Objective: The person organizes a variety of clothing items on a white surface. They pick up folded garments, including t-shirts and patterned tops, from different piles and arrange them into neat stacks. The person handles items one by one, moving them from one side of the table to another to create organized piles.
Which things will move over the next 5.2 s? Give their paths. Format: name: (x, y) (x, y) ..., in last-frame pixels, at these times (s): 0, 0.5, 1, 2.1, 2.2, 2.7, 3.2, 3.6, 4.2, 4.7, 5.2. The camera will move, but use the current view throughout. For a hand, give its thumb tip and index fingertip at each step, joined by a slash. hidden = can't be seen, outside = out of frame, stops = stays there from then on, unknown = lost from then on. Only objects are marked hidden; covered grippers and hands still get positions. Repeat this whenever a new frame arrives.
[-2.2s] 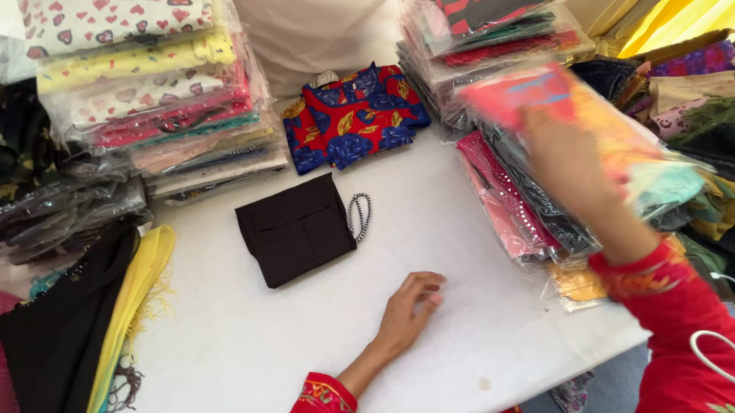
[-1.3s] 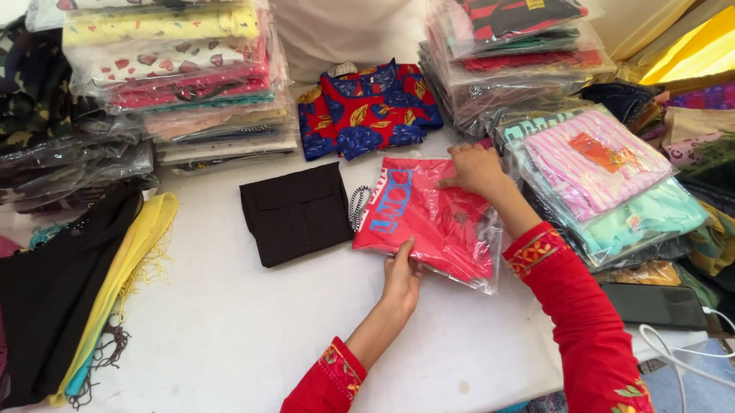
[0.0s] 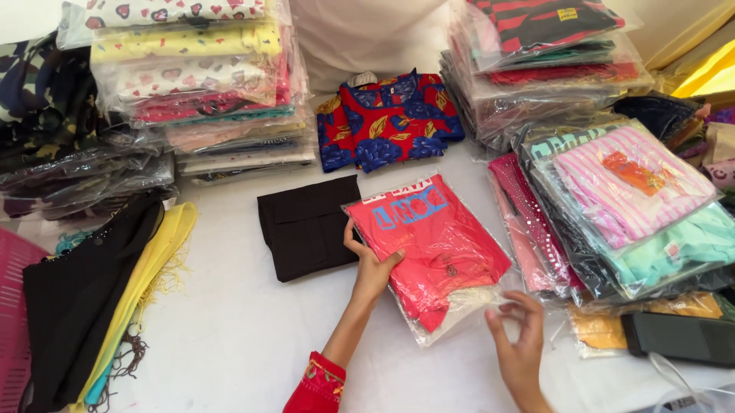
red printed T-shirt in plastic bag: (430, 252) (431, 241) (444, 287) (445, 288) (450, 291) (447, 295) (450, 276) (439, 127) (364, 124) stops
red and blue floral top bundle: (388, 120) (388, 120) (385, 122) (393, 123) (382, 142) (253, 193) (270, 282) stops
left hand: (403, 250)/(354, 219) (418, 247)/(369, 216) (389, 160)/(398, 134) (385, 103)/(376, 91) (377, 109)/(361, 96) (248, 239)/(234, 220) (302, 335)/(300, 295) (510, 386)/(507, 370) (512, 338)/(517, 309) (470, 283)/(457, 247) (423, 221)/(414, 200)
right hand: (487, 316)/(508, 294) (473, 284)/(459, 281) (489, 330)/(485, 317) (478, 340)/(481, 327) (479, 339)/(482, 325) (475, 342)/(476, 326) (469, 310)/(472, 293) (445, 158)/(464, 132) (366, 157)/(388, 152) (439, 167)/(439, 160) (571, 232)/(588, 172)

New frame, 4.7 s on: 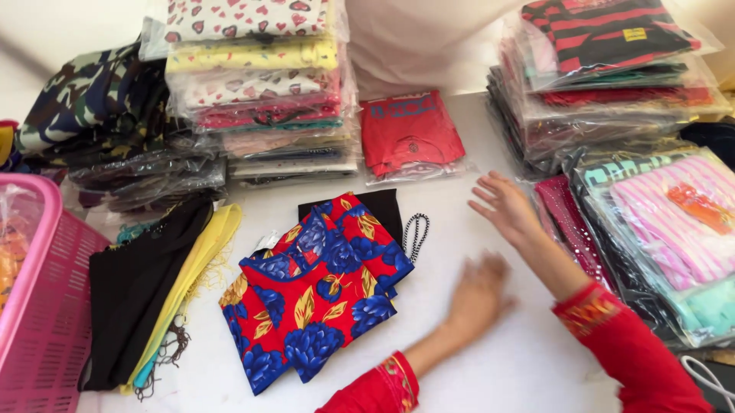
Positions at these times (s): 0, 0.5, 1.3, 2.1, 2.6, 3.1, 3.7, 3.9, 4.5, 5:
pink striped garment in plastic bag: (680, 218) (718, 202) (506, 235) (507, 239) (491, 230) (478, 230) stops
mint green T-shirt in plastic bag: (703, 301) (703, 301) (618, 262) (536, 76) (410, 133) (410, 136) (406, 136) (407, 133) (417, 129) (409, 135)
left hand: (515, 302)/(502, 263) (467, 234)/(459, 212) (473, 234)/(464, 219) (475, 235)/(447, 217) (482, 229)/(452, 206) (434, 201)/(412, 175) (362, 180)/(357, 173) (362, 183)/(356, 181) (362, 178)/(357, 176) (359, 181)/(352, 177)
right hand: (489, 181)/(488, 173) (634, 260)/(657, 196) (585, 237)/(629, 189) (590, 57)/(619, 30) (419, 149)/(425, 116) (459, 149)/(469, 135) (467, 172)/(469, 165) (464, 174)/(465, 170) (477, 163)/(481, 154) (465, 154)/(467, 148)

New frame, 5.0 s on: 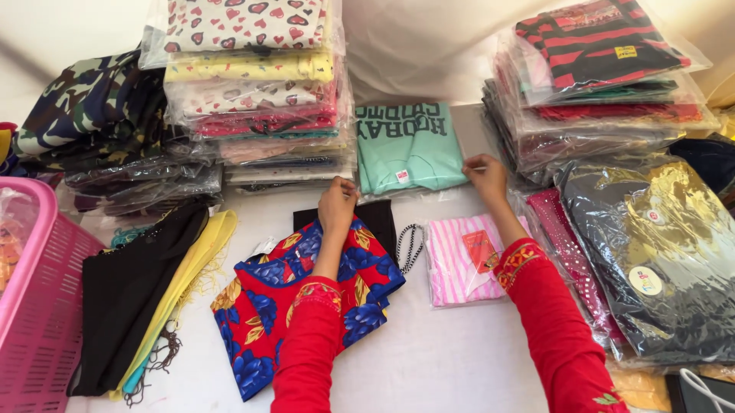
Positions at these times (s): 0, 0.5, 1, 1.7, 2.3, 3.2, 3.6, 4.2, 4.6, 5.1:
black bagged garment with round stickers: (651, 252) (651, 252) (654, 255) (527, 278) (460, 137) (417, 163) (418, 157) (415, 151) (409, 154) (424, 155)
left hand: (357, 192)/(349, 187) (355, 182)/(350, 172) (403, 210)/(402, 192) (480, 313)/(459, 284) (414, 177)/(394, 145) (368, 205)/(343, 182) (368, 230)/(351, 182) (346, 212)/(371, 192) (362, 219)/(363, 217) (425, 269)/(426, 265)
right hand: (464, 168)/(466, 162) (565, 177)/(577, 159) (581, 245)/(597, 221) (581, 278)/(617, 269) (511, 132)/(544, 99) (479, 198)/(494, 189) (491, 205)/(492, 159) (481, 198)/(474, 171) (483, 199)/(469, 181) (556, 204)/(560, 174)

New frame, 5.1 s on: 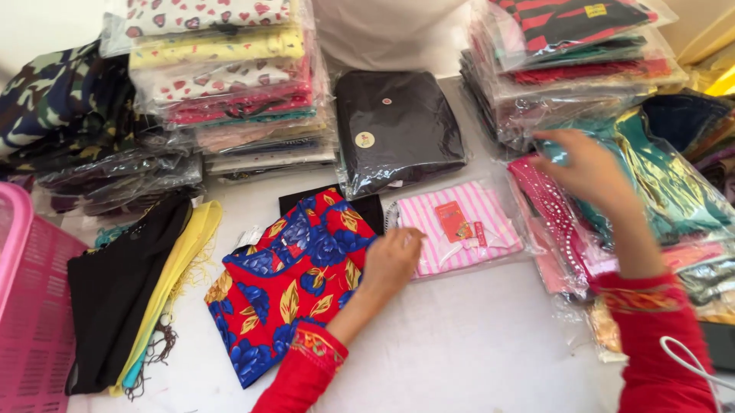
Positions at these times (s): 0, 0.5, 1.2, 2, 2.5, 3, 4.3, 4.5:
bagged clothes stack with teal top: (637, 184) (611, 188) (607, 213) (594, 243) (549, 282) (523, 208) (385, 99) (388, 98)
dark gray garment in plastic bag: hidden hidden hidden hidden (563, 387) hidden (404, 200) (404, 200)
left hand: (415, 240)/(416, 236) (570, 248)/(549, 230) (570, 227)/(540, 218) (517, 237)/(508, 247) (481, 271)/(495, 280) (445, 238)/(436, 211) (409, 173)/(415, 122) (404, 161)/(412, 121)
right hand: (535, 165)/(537, 135) (654, 195)/(664, 176) (664, 210)/(675, 198) (650, 248)/(651, 230) (607, 304)/(631, 275) (602, 256)/(630, 189) (426, 107)/(442, 81) (428, 97)/(449, 69)

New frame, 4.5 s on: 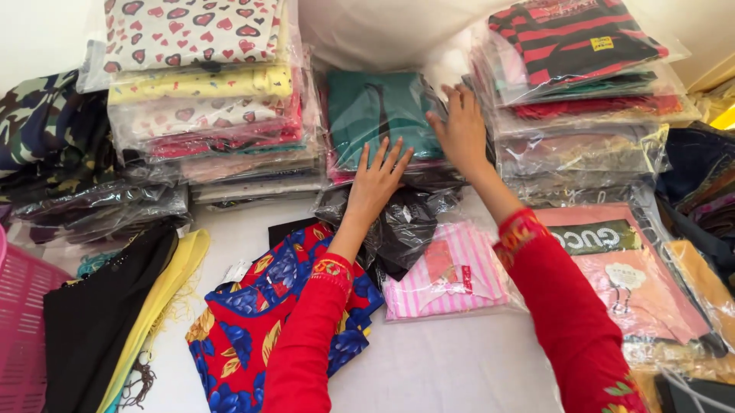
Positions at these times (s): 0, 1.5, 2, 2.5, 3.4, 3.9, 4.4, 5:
dark gray garment in plastic bag: (402, 233) (392, 331) (435, 287) (447, 265) (452, 256) stops
bagged stack with pink Gucci T-shirt: (620, 273) (620, 273) (620, 273) (620, 273) (585, 255) (606, 251) (596, 238) (618, 244)
left hand: (401, 185)/(411, 145) (336, 322)/(365, 316) (346, 277)/(342, 260) (440, 354)/(435, 289) (539, 384)/(547, 353) (552, 301)/(541, 299) (565, 278)/(524, 267) (644, 284)/(614, 237)
right hand: (429, 120)/(452, 90) (490, 274)/(475, 266) (479, 264)/(516, 214) (493, 231)/(516, 200) (628, 270)/(662, 242) (669, 242)/(666, 229) (638, 246)/(649, 220) (639, 292)/(625, 276)

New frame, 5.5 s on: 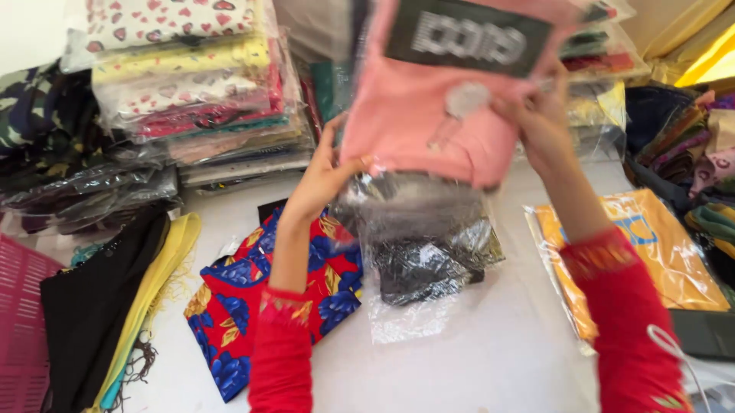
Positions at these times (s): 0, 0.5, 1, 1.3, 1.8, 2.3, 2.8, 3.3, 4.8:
bagged stack with pink Gucci T-shirt: (448, 92) (362, 101) (370, 83) stops
yellow printed T-shirt in plastic bag: (637, 258) (637, 258) (637, 258) (637, 258) (611, 248) (624, 238) (604, 207) (527, 161) (404, 292)
left hand: (368, 163)/(351, 117) (336, 156)/(312, 150) (273, 154)/(290, 147) (400, 181)/(418, 180) (580, 280)/(536, 253) (609, 276)/(593, 258) (598, 220)/(597, 204) (521, 150)/(523, 127) (371, 359)/(351, 332)
right hand: (498, 104)/(544, 56) (411, 94)/(425, 66) (483, 116)/(480, 97) (650, 229)/(657, 217) (650, 232)/(669, 220) (652, 225)/(661, 220) (681, 219)/(683, 214) (647, 215)/(570, 214) (485, 340)/(480, 300)

